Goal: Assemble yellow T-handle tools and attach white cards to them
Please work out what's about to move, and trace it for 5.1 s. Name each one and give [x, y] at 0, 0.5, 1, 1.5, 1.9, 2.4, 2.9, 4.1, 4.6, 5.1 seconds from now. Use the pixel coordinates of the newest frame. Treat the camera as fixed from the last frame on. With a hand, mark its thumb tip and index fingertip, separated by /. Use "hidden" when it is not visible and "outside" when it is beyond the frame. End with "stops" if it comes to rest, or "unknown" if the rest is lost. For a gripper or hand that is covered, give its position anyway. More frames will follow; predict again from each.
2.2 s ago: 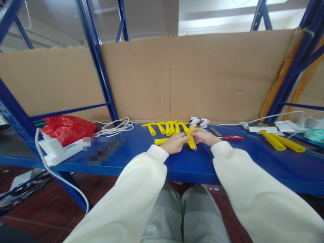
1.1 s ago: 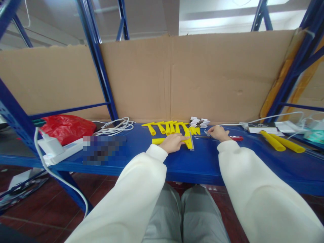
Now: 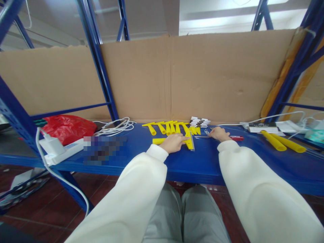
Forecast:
left hand: [183, 142]/[189, 139] [183, 142]/[189, 139] [183, 143]/[189, 139] [183, 143]/[190, 140] [184, 143]/[190, 141] [184, 143]/[190, 141] [184, 143]/[191, 141] [182, 139]/[186, 136] [182, 141]/[187, 134] [179, 139]/[185, 133]

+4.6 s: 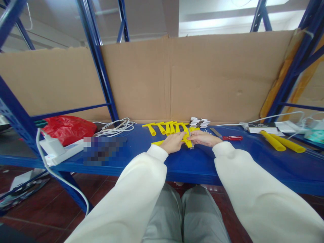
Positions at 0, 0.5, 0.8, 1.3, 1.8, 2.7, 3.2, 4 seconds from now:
left hand: [181, 141]/[187, 135] [179, 139]/[185, 134] [179, 139]/[186, 134] [178, 137]/[184, 133] [176, 137]/[183, 132] [178, 137]/[185, 133] [180, 137]/[186, 132] [184, 127]/[184, 125]
right hand: [185, 140]/[185, 138] [184, 139]/[185, 137] [184, 139]/[184, 137] [184, 134]/[185, 136] [215, 132]/[212, 131] [211, 135]/[211, 136] [209, 128]/[209, 131] [198, 127]/[199, 129]

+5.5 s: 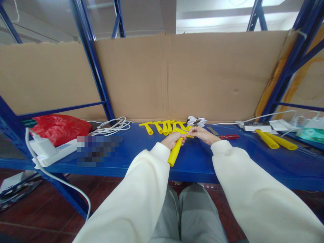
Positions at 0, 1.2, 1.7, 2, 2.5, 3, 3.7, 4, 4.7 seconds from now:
red-handled screwdriver: [220, 137] [220, 137] [220, 137] [219, 133] [217, 127] [212, 126] stops
left hand: [187, 136]/[187, 133] [186, 134]/[184, 133] [180, 131]/[179, 129] [179, 130]/[178, 129] [180, 130]/[177, 130] [182, 134]/[180, 133] [183, 135]/[180, 134] [182, 136]/[180, 134] [180, 136]/[181, 134]
right hand: [185, 134]/[188, 133] [204, 124]/[203, 122] unknown

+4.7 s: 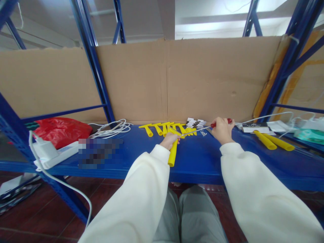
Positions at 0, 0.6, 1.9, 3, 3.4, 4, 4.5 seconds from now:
yellow T-handle scraper: [174, 145] [174, 144] [161, 142] stops
red-handled screwdriver: [210, 126] [210, 124] [195, 129] [195, 134] stops
left hand: [180, 138]/[180, 136] [180, 137]/[180, 135] [166, 137]/[167, 136] [166, 139]/[169, 139] unknown
right hand: [212, 127]/[211, 125] [214, 125]/[210, 123] [200, 129]/[195, 128] [198, 135]/[197, 134] [196, 137]/[195, 137] stops

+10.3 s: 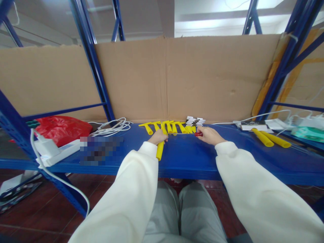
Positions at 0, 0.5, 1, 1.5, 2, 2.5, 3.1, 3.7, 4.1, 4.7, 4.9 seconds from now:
yellow T-handle scraper: [161, 142] [161, 142] [161, 142] [161, 142] [161, 142] [161, 142] [161, 143] [161, 142] [161, 142] [163, 140] [166, 138]
red-handled screwdriver: [194, 134] [195, 134] [195, 134] [195, 134] [194, 134] [194, 134] [195, 135] [196, 136] [199, 137] [202, 135] [202, 135]
left hand: [166, 139]/[168, 140] [166, 138]/[168, 140] [166, 138]/[168, 140] [166, 138]/[168, 140] [165, 138]/[168, 140] [166, 138]/[168, 140] [166, 138]/[168, 140] [167, 137]/[167, 139] [166, 136]/[167, 138] [169, 134]/[168, 129] [173, 136]/[169, 126]
right hand: [198, 134]/[197, 134] [197, 134]/[197, 135] [196, 135]/[196, 136] [196, 134]/[195, 136] [196, 136]/[196, 135] [196, 136]/[197, 136] [196, 137]/[197, 137] [197, 137]/[197, 138] [201, 138]/[200, 138] [208, 137]/[202, 135] [208, 137]/[202, 135]

